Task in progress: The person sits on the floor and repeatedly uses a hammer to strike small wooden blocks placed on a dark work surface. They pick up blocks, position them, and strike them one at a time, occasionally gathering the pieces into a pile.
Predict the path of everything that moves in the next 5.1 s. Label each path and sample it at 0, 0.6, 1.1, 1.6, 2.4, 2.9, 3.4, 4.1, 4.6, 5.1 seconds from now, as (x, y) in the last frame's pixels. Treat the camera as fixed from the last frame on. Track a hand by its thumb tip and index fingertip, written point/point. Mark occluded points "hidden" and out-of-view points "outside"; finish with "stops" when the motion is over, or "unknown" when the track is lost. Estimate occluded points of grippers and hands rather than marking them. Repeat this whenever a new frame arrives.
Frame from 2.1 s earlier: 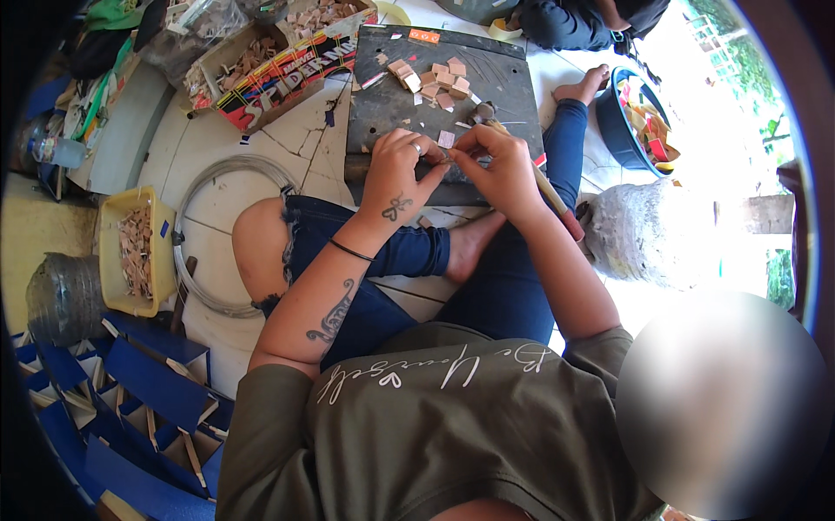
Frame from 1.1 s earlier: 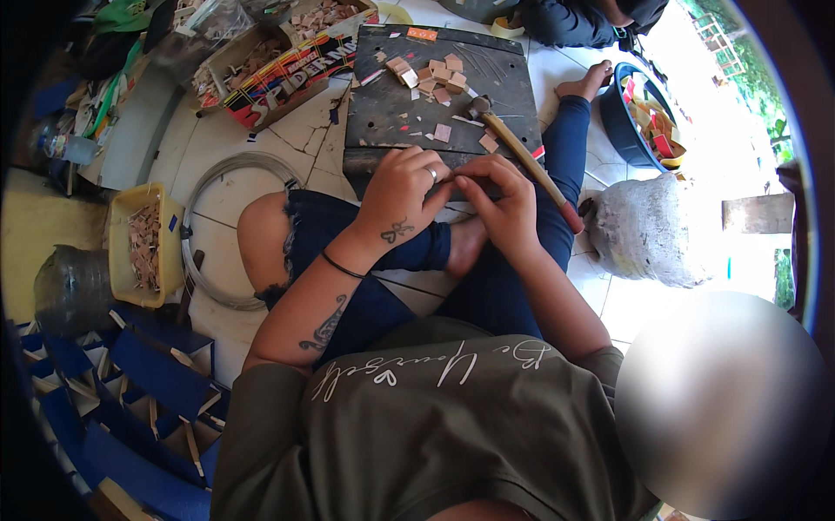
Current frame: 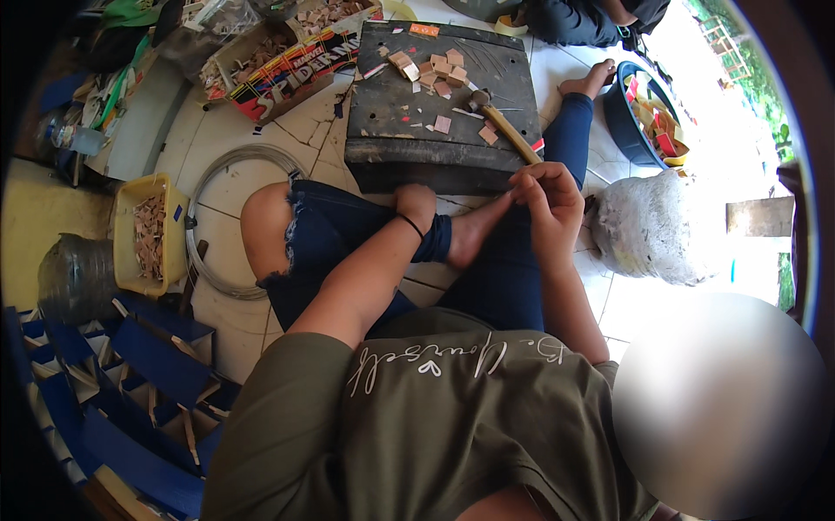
wooden-handled hammer: (522, 146) (522, 146) (522, 146) (522, 146) (522, 146) (518, 142) (497, 164) (496, 165) (498, 154) (499, 151)
thin metal pin: (510, 189) (510, 155) (456, 144) (446, 138) hidden hidden hidden hidden hidden hidden
left hand: (420, 204)/(420, 205) (447, 165)/(432, 162) (440, 151)/(436, 142) (441, 152)/(433, 146) (446, 142)/(442, 139) stops
right hand: (523, 179)/(524, 173) (514, 159)/(518, 155) (465, 130)/(472, 126) (448, 135)/(455, 129) (461, 132)/(468, 120) (539, 215)/(541, 187) (539, 235)/(538, 193) (537, 231)/(535, 187) stops

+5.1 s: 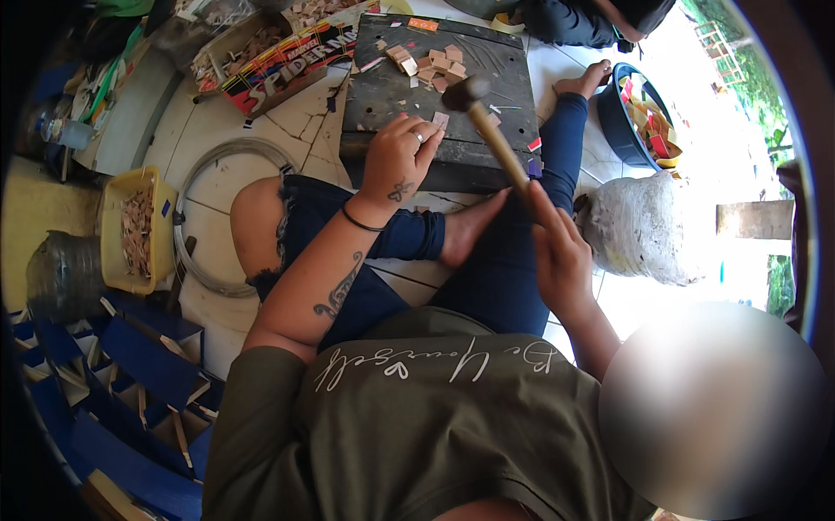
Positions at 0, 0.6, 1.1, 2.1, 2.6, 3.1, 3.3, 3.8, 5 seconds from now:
wooden-handled hammer: (502, 150) (496, 160) (516, 131) (501, 141) stops
small wooden block: hidden hidden hidden hidden (415, 204) (413, 183) (407, 177) hidden (442, 145)
left hand: (440, 135)/(437, 133) (440, 135)/(437, 133) (426, 132)/(425, 131) (244, 169)/(209, 146) (388, 212)/(388, 188) (398, 179)/(419, 177) (392, 175)/(409, 171) (427, 184)/(425, 169) (443, 152)/(437, 141)
right hand: (537, 229)/(534, 181) (534, 224)/(527, 177) (540, 188)/(540, 148) (415, 213)/(434, 204) (416, 219)/(424, 195) (485, 174)/(500, 146) (518, 154)/(524, 140) (498, 95)/(499, 83) (465, 124)/(467, 120)

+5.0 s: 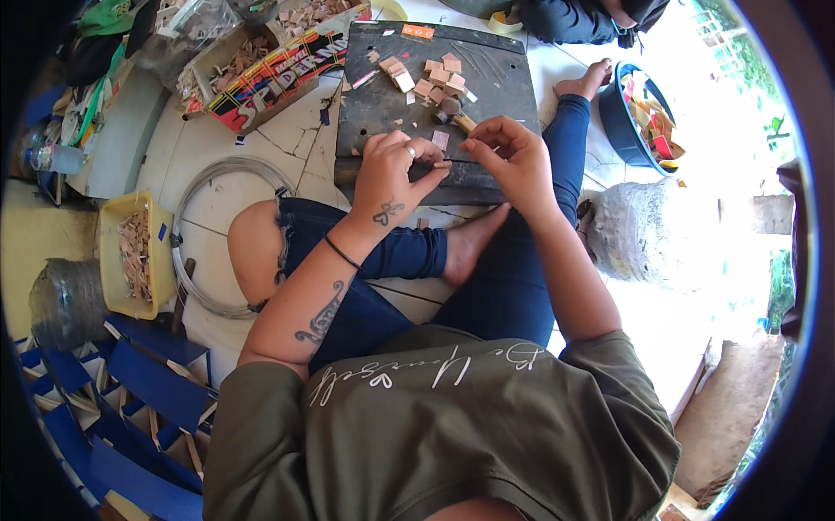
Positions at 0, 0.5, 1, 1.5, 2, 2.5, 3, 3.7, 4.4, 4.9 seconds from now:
wooden-handled hammer: (470, 128) (470, 128) (470, 128) (470, 128) (517, 152) (512, 187) (509, 188) (509, 191) (510, 192) (527, 165)
left hand: (443, 172)/(437, 161) (445, 169)/(435, 163) (446, 170)/(437, 164) (451, 162)/(446, 159) (447, 161)/(443, 162) (446, 158)/(442, 158) (444, 159)/(441, 160) (447, 161)/(441, 162) (447, 161)/(441, 163) (431, 158)/(428, 153)
right hand: (466, 143)/(468, 138) (459, 158)/(460, 151) (458, 159)/(460, 152) (463, 159)/(471, 138) (537, 232)/(540, 191) (562, 269)/(558, 220) (562, 272)/(556, 227) (561, 267)/(557, 221) (556, 269)/(552, 225) (560, 235)/(559, 197)

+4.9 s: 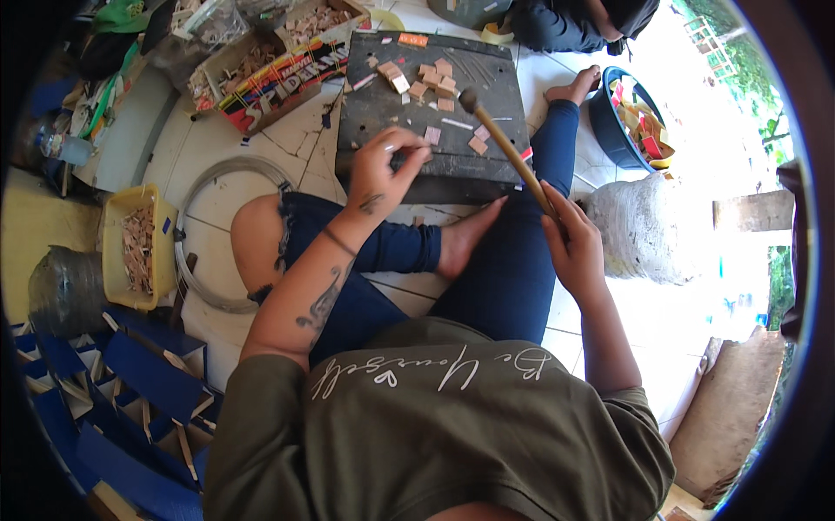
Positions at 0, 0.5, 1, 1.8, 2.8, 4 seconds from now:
small wooden block: hidden hidden hidden (407, 127) (422, 153) (426, 142)
thin metal pin: hidden hidden hidden (477, 111) (433, 152) hidden
left hand: (424, 152)/(421, 148) (128, 262)/(128, 267) (314, 97)/(304, 77) (403, 134)/(401, 122) (422, 160)/(415, 152) (430, 153)/(426, 144)
right hand: (547, 222)/(545, 186) (515, 131)/(520, 110) (481, 74)/(489, 69) (482, 109)/(477, 103) (436, 139)/(440, 133) (430, 138)/(434, 130)

